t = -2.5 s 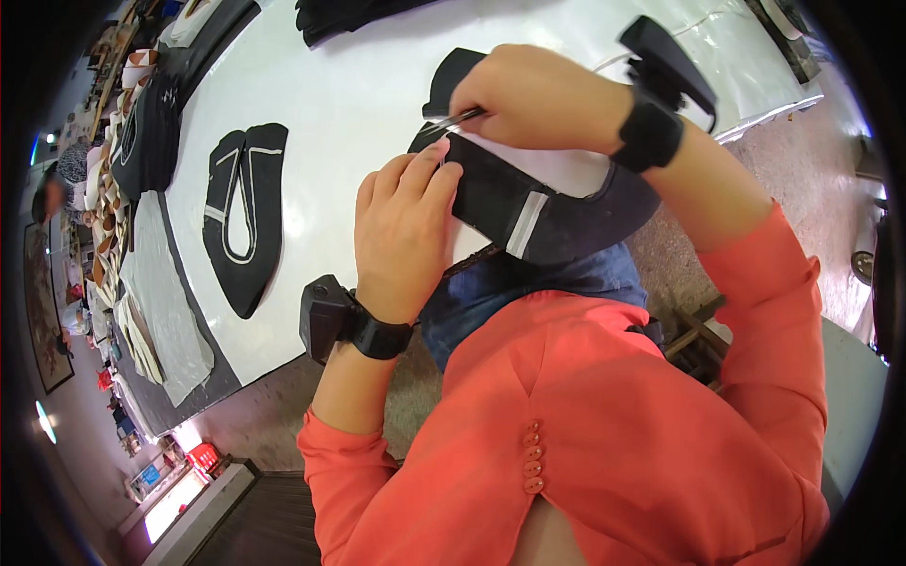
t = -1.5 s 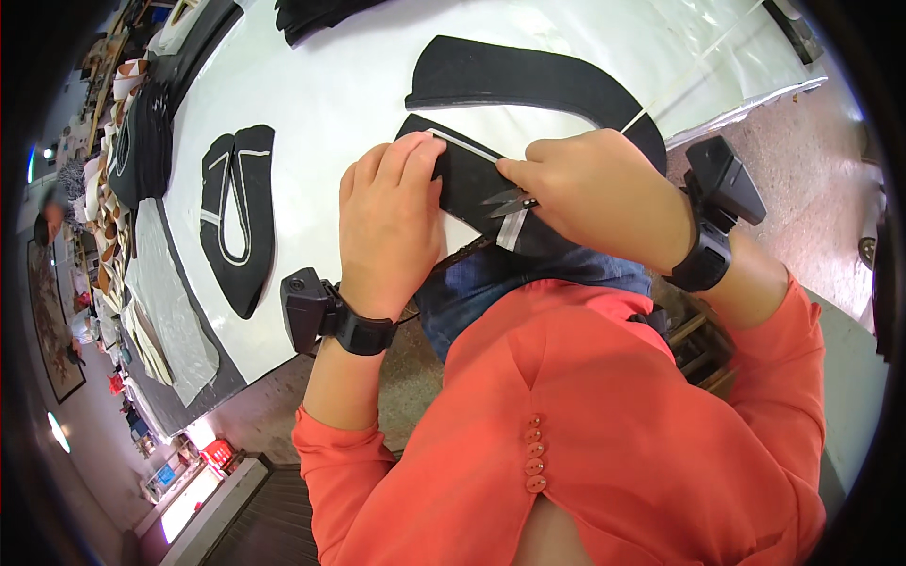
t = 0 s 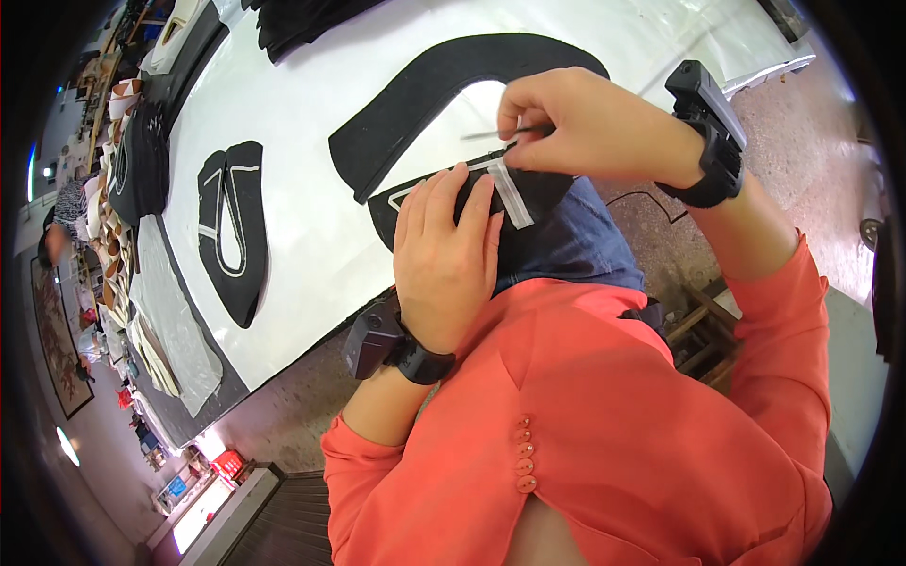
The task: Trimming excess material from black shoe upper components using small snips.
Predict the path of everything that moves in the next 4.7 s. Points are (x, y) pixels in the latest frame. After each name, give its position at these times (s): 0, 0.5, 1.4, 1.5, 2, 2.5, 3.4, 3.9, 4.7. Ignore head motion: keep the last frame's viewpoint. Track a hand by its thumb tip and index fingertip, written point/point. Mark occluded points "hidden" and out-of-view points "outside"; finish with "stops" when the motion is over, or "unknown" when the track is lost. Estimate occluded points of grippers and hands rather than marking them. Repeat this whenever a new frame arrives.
small metal snips: (518, 130) (515, 124) (526, 112) (526, 114) (527, 96) (529, 96) (519, 106) (518, 107) (515, 96)
black shoe upper piece: (538, 191) (542, 188) (558, 165) (558, 166) (568, 146) (570, 147) (562, 168) stops
thin white tape strip: (488, 163) (495, 157) (520, 142) (520, 140) (530, 125) (529, 125) (522, 147) (522, 146) (522, 129)
left hand: (491, 217)/(483, 181) (485, 214)/(482, 180) (512, 203)/(528, 173) (510, 200)/(531, 171) (515, 185)/(542, 157) (511, 184)/(536, 162) (502, 202)/(523, 179) (495, 201)/(515, 186) (502, 190)/(531, 165)
right hand: (523, 154)/(523, 134) (527, 142)/(544, 132) (543, 128)/(559, 114) (541, 128)/(557, 113) (549, 116)/(555, 106) (546, 121)/(552, 110) (536, 128)/(543, 112) (536, 127)/(541, 114) (538, 118)/(545, 109)

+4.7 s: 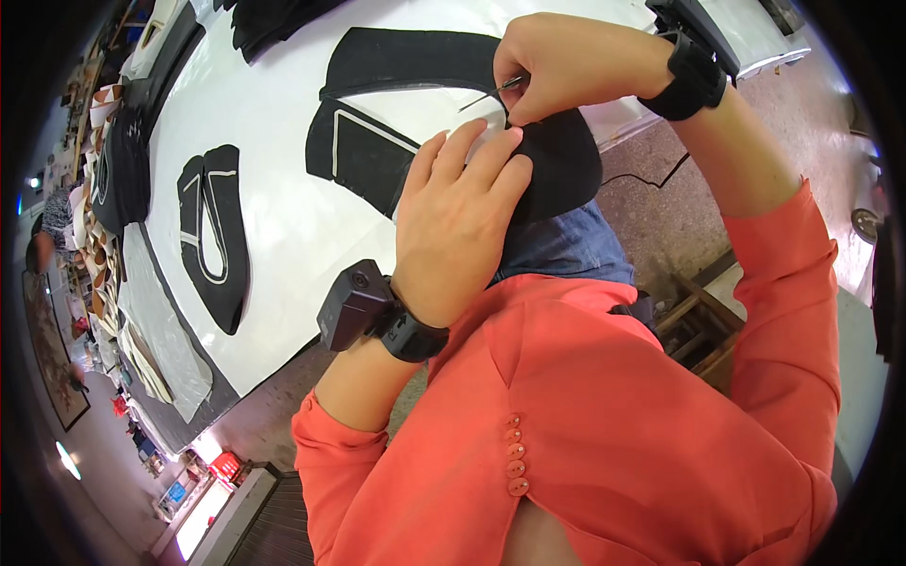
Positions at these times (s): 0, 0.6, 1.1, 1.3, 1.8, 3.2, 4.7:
small metal snips: (501, 88) (497, 111) (499, 122) (493, 121) (503, 96) (493, 98) (505, 76)
black shoe upper piece: (549, 163) (489, 189) (518, 182) (520, 182) (531, 163) (391, 162) (379, 165)
thin white tape strip: (508, 123) (479, 160) (484, 153) (484, 152) (507, 142) (501, 143) (500, 132)
left hand: (487, 187)/(518, 161) (452, 235)/(458, 195) (483, 210)/(496, 186) (481, 203)/(496, 184) (486, 194)/(507, 174) (480, 201)/(501, 183) (483, 204)/(502, 180)
right hand: (525, 111)/(532, 101) (517, 130)/(528, 117) (514, 142)/(532, 130) (515, 141)/(528, 125) (523, 125)/(537, 109) (515, 120)/(534, 101) (511, 105)/(533, 90)

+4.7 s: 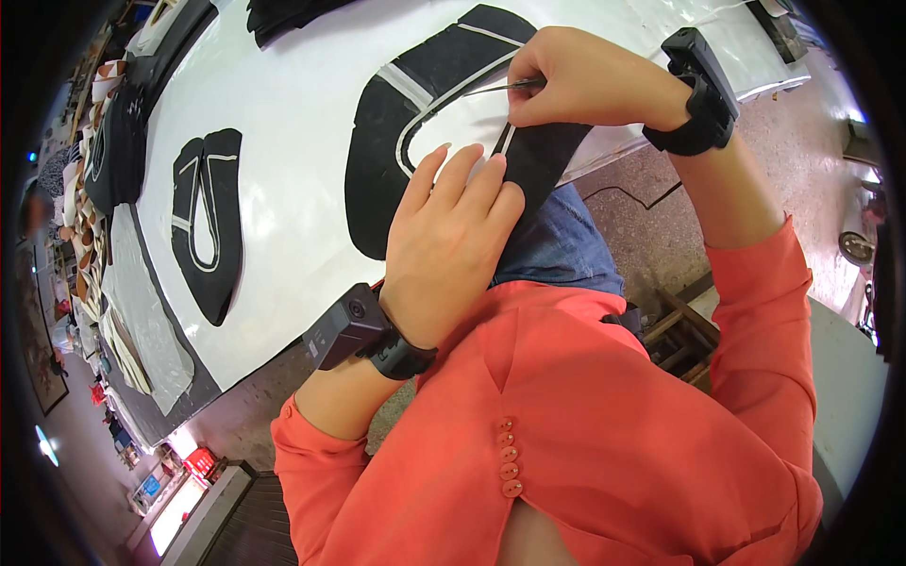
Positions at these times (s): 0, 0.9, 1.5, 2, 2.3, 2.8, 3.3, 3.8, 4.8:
small metal snips: (515, 85) (535, 59) (561, 33) (567, 53) (614, 93) (628, 105) (631, 109) (621, 98) (561, 120)
black shoe upper piece: (385, 163) (390, 147) (394, 130) (402, 111) (400, 107) (421, 82) (426, 79) (423, 88) (495, 208)
thin white tape strip: (507, 139) (517, 115) (531, 83) (539, 68) (565, 73) (575, 98) (580, 99) (676, 51) (676, 51)
left hand: (485, 208)/(506, 186) (485, 185)/(517, 158) (509, 142)/(531, 126) (520, 111)/(539, 97) (519, 107)/(539, 87) (523, 110)/(566, 81) (523, 110)/(567, 80) (537, 112)/(576, 88) (413, 138)/(432, 89)
right hand: (519, 113)/(540, 101) (539, 90)/(563, 80) (553, 58)/(562, 55) (573, 64)/(573, 61) (616, 91)/(606, 75) (617, 116)/(627, 96) (610, 108)/(642, 111) (610, 98)/(636, 107) (532, 135)/(542, 115)

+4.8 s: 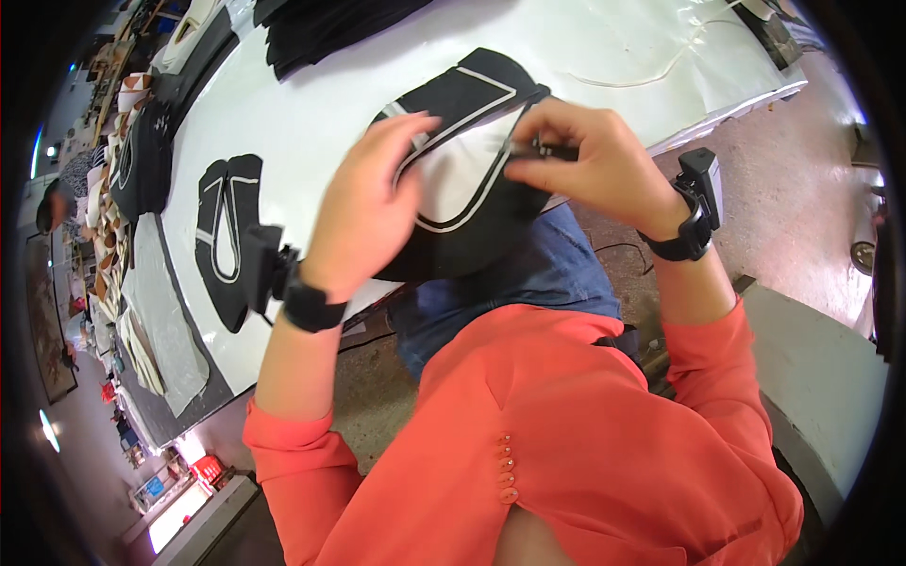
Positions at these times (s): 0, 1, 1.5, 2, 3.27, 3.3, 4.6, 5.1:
small metal snips: (544, 150) (482, 156) (493, 134) (475, 153) (545, 95) (546, 91) (253, 178) (352, 166)
black shoe upper piece: (467, 233) (227, 241) stops
black shoe upper piece: hidden hidden hidden outside (414, 156) (426, 183) (484, 241) (464, 244)
thin white tape strip: (658, 74) (658, 74) (658, 74) (658, 74) (658, 74) (658, 74) (237, 207) (362, 216)
left hand: (411, 170)/(427, 125) (195, 317)/(185, 310) (210, 186)/(202, 167) outside (334, 223)/(345, 196) (346, 237)/(357, 210) (456, 270)/(449, 230) (364, 224)/(347, 212)
right hand: (516, 165)/(527, 146) (462, 172)/(468, 155) (469, 141)/(472, 144) (456, 158)/(462, 155) (494, 96)/(504, 129) (496, 88)/(507, 126) (279, 180)/(295, 157) (369, 216)/(385, 200)

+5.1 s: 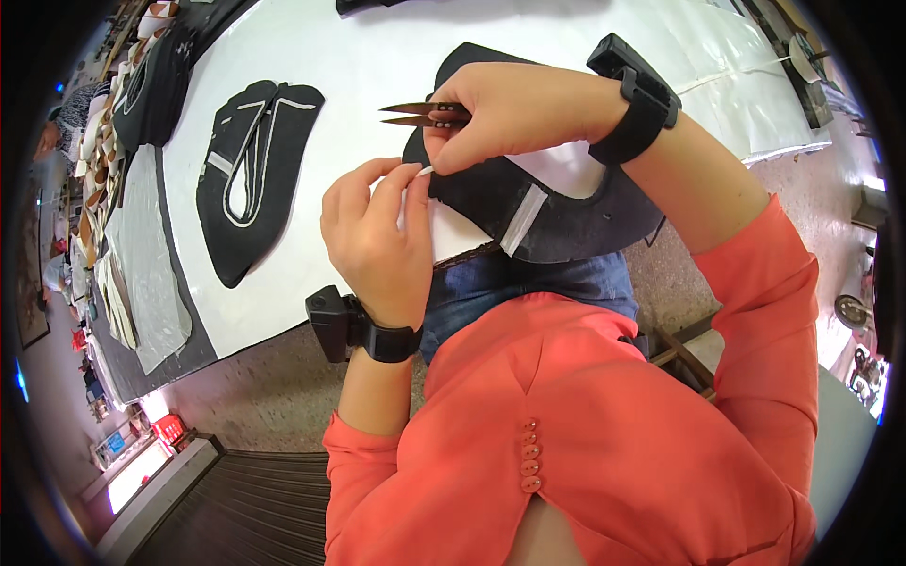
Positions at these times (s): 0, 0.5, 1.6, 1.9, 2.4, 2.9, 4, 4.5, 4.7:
small metal snips: (432, 115) (456, 94) (434, 94) (449, 94) (552, 181) (529, 214) (556, 159) (551, 129) (556, 142)
black shoe upper piece: (559, 219) (559, 219) (568, 223) (572, 226) (509, 194) (504, 189) (568, 210) stops
thin white tape strip: (425, 171) (455, 155) (450, 158) (455, 132) (489, 141) (489, 152) (507, 177) (515, 172) (518, 175)
left hand: (422, 181)/(409, 164) (447, 226)/(436, 192) (447, 219)/(446, 188) (446, 191)/(458, 162) (442, 187)/(458, 161) (440, 182)/(458, 158) (471, 234)/(466, 189) (499, 228)/(502, 193) (499, 229)/(503, 193)
right hand: (445, 172)/(455, 160) (469, 129)/(479, 121) (455, 122)/(459, 110) (468, 119)/(468, 93) (561, 168)/(532, 148) (546, 210)/(539, 186) (552, 171)/(567, 171) (545, 158)/(559, 154) (551, 166)/(569, 162)

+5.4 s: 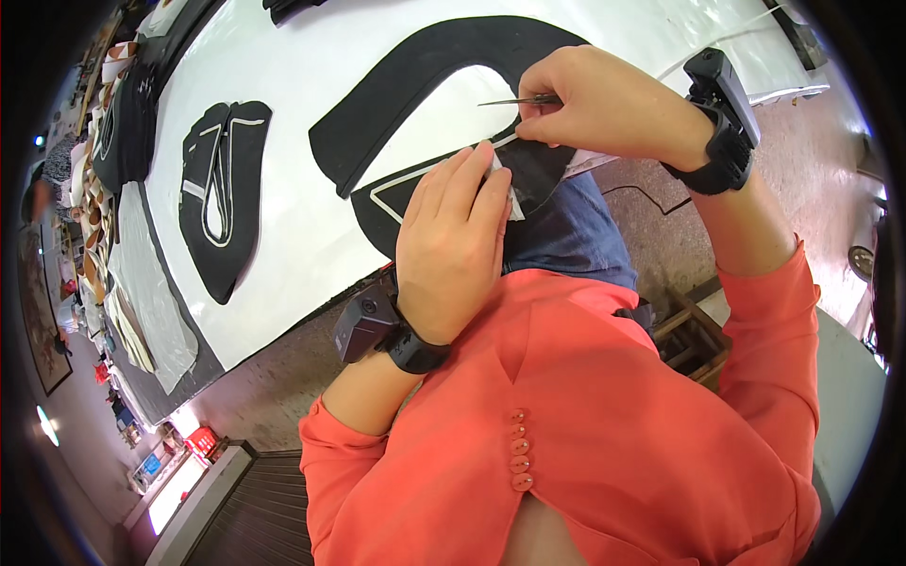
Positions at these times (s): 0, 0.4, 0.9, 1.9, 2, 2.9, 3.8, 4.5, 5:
small metal snips: (527, 100) (518, 101) (518, 83) (530, 92) (547, 78) (332, 217) (502, 130) (507, 105) (501, 90)
black shoe upper piece: (538, 170) (542, 167) (555, 148) (563, 153) (566, 146) (473, 47) (521, 177) (536, 171) (542, 158)
thin white tape strip: (504, 140) (508, 130) (519, 122) (525, 135) (535, 127) (535, 67) (502, 147) (499, 149) (503, 139)
left hand: (497, 202)/(499, 172) (502, 198)/(516, 168) (512, 179)/(522, 161) (502, 186)/(527, 164) (502, 184)/(527, 164) (491, 224)/(501, 191) (468, 213)/(492, 187) (480, 211)/(498, 185) (479, 201)/(503, 176)
right hand: (532, 129)/(548, 119) (533, 122)/(546, 109) (537, 108)/(551, 95) (541, 119)/(553, 104) (566, 105)/(579, 93) (382, 186)/(381, 160) (529, 132)/(528, 118) (520, 137)/(532, 124) (516, 124)/(529, 109)

